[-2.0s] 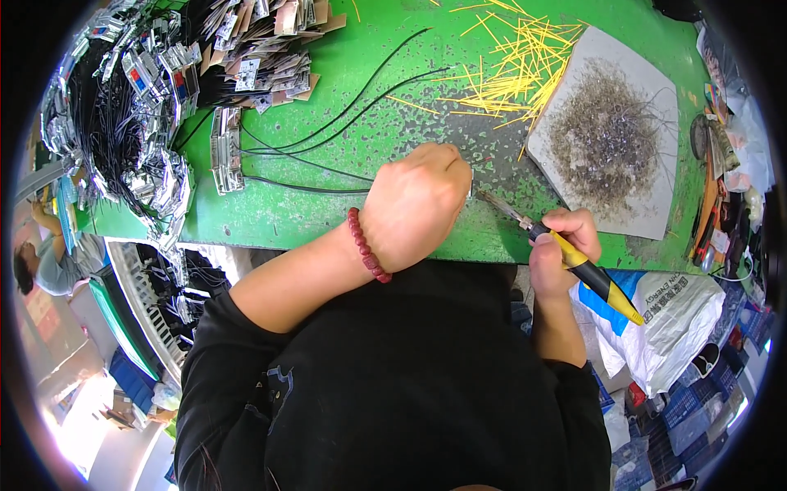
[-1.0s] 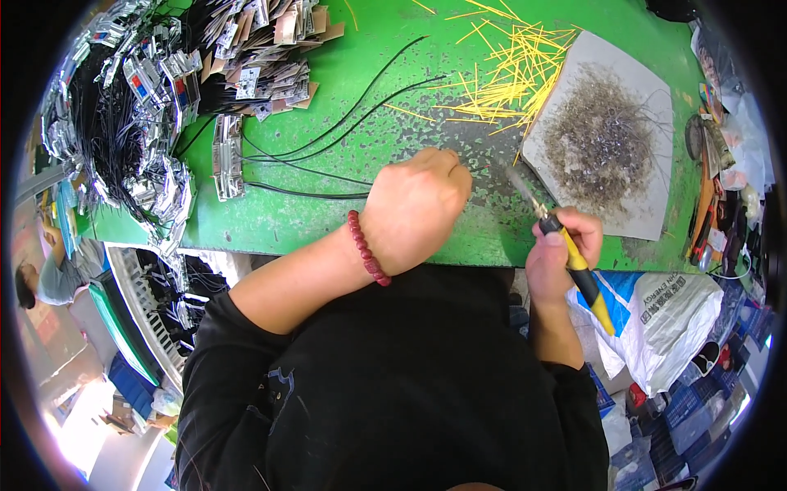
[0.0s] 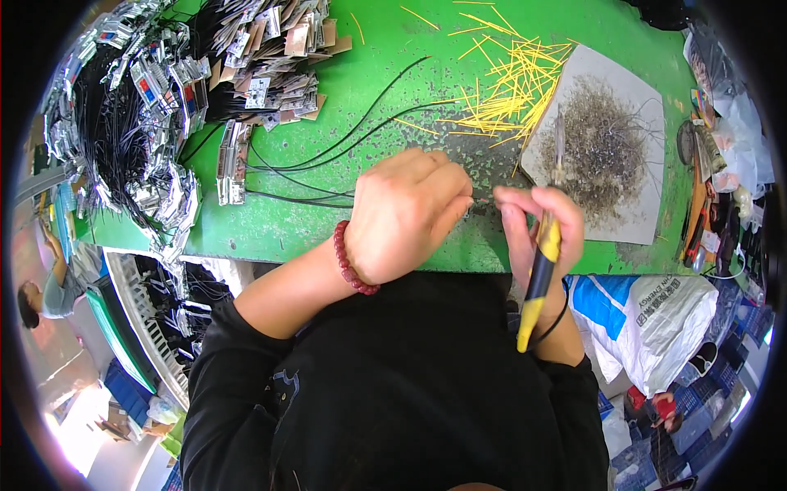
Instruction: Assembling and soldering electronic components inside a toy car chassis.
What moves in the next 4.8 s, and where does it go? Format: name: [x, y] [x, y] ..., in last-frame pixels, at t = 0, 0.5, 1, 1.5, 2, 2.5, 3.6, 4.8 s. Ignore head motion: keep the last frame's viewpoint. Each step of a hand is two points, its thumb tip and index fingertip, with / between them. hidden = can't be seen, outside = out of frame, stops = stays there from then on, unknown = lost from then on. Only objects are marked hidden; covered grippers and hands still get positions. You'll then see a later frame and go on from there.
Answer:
yellow and black soldering iron: [548, 239] [541, 235] [567, 240] [558, 256] [559, 256] [555, 254] [488, 121] [538, 180]
left hand: [460, 198]/[457, 193] [460, 217]/[459, 216] [450, 199]/[451, 197] [447, 195]/[448, 194] [450, 195]/[450, 195] [453, 193]/[449, 193] [398, 84]/[398, 78] [433, 156]/[434, 146]
right hand: [499, 206]/[526, 188] [496, 208]/[525, 179] [559, 234]/[538, 181] [532, 243]/[545, 235] [536, 243]/[546, 237] [530, 238]/[542, 233] [458, 110]/[458, 73] [490, 146]/[508, 113]

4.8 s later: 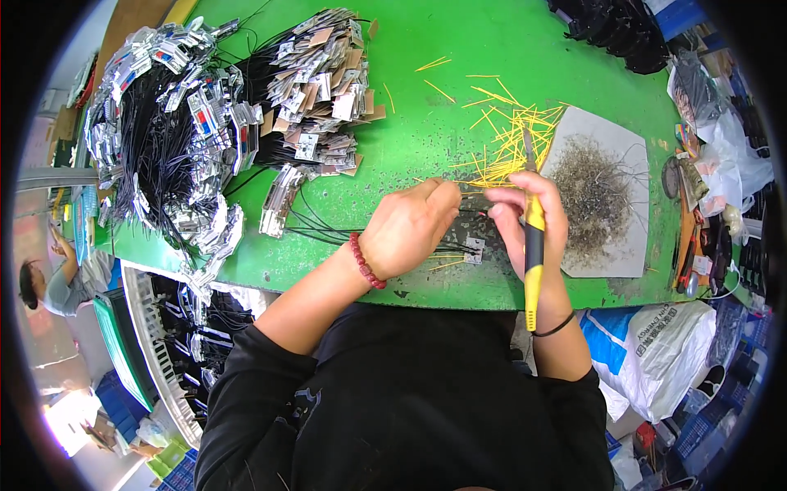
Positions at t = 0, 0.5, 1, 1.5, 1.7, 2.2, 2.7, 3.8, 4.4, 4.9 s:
yellow and black soldering iron: [534, 228] [515, 244] [511, 238] [516, 242] [533, 253] [524, 251] [496, 261] [640, 253] [632, 271] [541, 303]
left hand: [449, 211]/[450, 203] [452, 221]/[449, 217] [446, 215]/[455, 206] [461, 227]/[459, 224] [459, 230]/[456, 226] [459, 235]/[456, 236] [454, 256]/[451, 254] [445, 258]/[446, 257] [450, 257]/[451, 253] [450, 256]/[451, 252]
right hand: [495, 202]/[509, 175] [480, 227]/[495, 201] [481, 220]/[492, 194] [481, 222]/[492, 198] [495, 233]/[515, 211] [484, 233]/[501, 210] [482, 260]/[471, 247] [632, 227]/[634, 224] [626, 250]/[626, 248] [518, 295]/[527, 284]

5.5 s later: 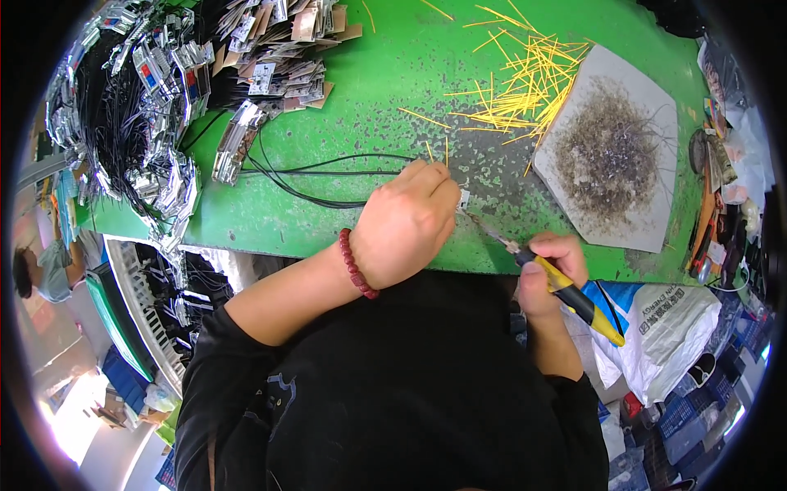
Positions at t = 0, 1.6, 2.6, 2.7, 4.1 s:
yellow and black soldering iron: [550, 273] [563, 274] [516, 232] [522, 231] [565, 267]
right hand: [520, 263]/[536, 248] [541, 264]/[551, 250] [480, 206]/[491, 179] [483, 206]/[497, 180] [547, 254]/[550, 228]

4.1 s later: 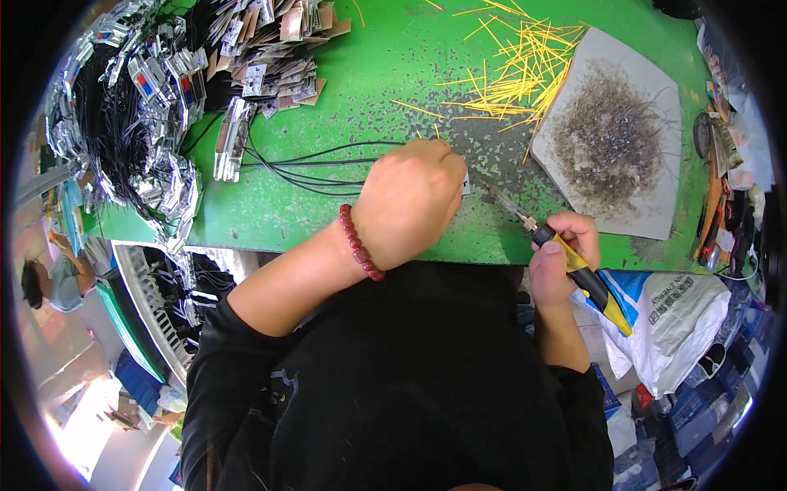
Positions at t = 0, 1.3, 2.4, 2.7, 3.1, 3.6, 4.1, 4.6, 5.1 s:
yellow and black soldering iron: [567, 254] [561, 253] [554, 246] [552, 244] [566, 248] [575, 241] outside [725, 109] [698, 184]
left hand: [451, 184]/[442, 184] [450, 185]/[441, 185] [453, 181]/[439, 180] [451, 181]/[439, 181] [452, 180]/[441, 180] [459, 204]/[446, 204] [453, 189]/[447, 176] outside [466, 51]/outside
right hand: [547, 242]/[550, 215] [535, 238]/[545, 227] [524, 230]/[537, 220] [525, 229]/[537, 220] [543, 231]/[555, 219] [544, 201]/[548, 172] outside [694, 74]/[701, 56] [627, 130]/[682, 96]

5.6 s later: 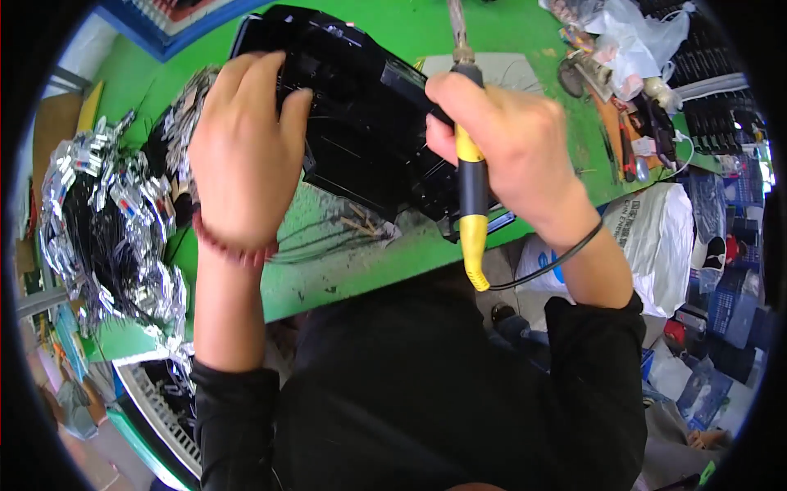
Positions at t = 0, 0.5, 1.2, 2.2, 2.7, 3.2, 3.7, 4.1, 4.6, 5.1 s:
yellow and black soldering iron: [470, 145] [356, 94] [444, 238] [443, 231] [445, 236] [449, 241] [447, 239] [444, 227] [426, 231] [418, 239]
black SWAT toy car body: [369, 117] [311, 125] [326, 162] stops
left hand: [296, 87]/[282, 55] [305, 204]/[309, 196] [384, 242]/[382, 236] [380, 236]/[376, 232] [375, 225]/[370, 228] [376, 224]/[371, 224] [377, 225]/[374, 226] [378, 227]/[372, 231] [379, 235]/[374, 233] [380, 236]/[379, 230]
right hand: [446, 117]/[452, 115] [348, 92]/[327, 104] [403, 238]/[413, 216] [403, 234]/[415, 203] [406, 231]/[413, 210] [408, 228]/[413, 212] [408, 227]/[414, 209] [408, 221]/[416, 195] [398, 225]/[391, 208] [399, 241]/[388, 216]

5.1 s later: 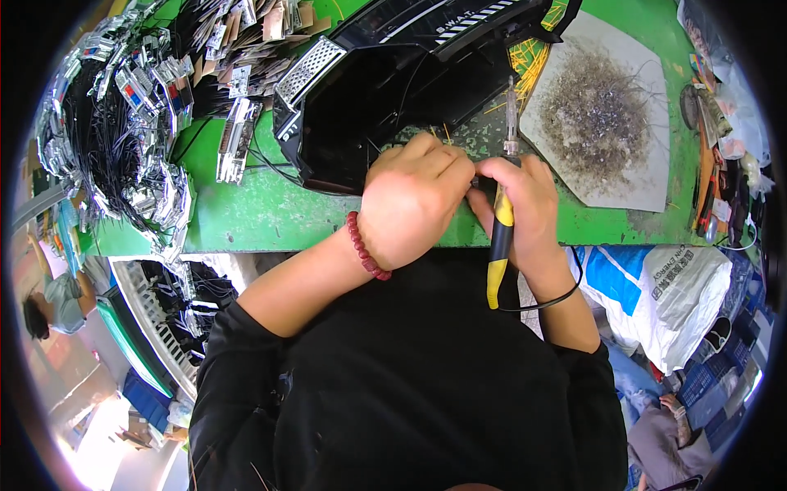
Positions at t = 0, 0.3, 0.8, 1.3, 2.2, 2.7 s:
yellow and black soldering iron: [504, 201] [503, 202] [635, 213] [664, 185] [663, 179] [576, 241]
left hand: [457, 180]/[461, 175] [450, 178]/[453, 172] [456, 167]/[451, 176] [445, 173]/[443, 178] [443, 176]/[441, 181] [450, 172]/[447, 178]
right hand: [475, 193]/[480, 163] [475, 193]/[479, 162] [639, 207]/[629, 150] [650, 148]/[654, 148] [647, 143]/[649, 141] [552, 229]/[566, 216]

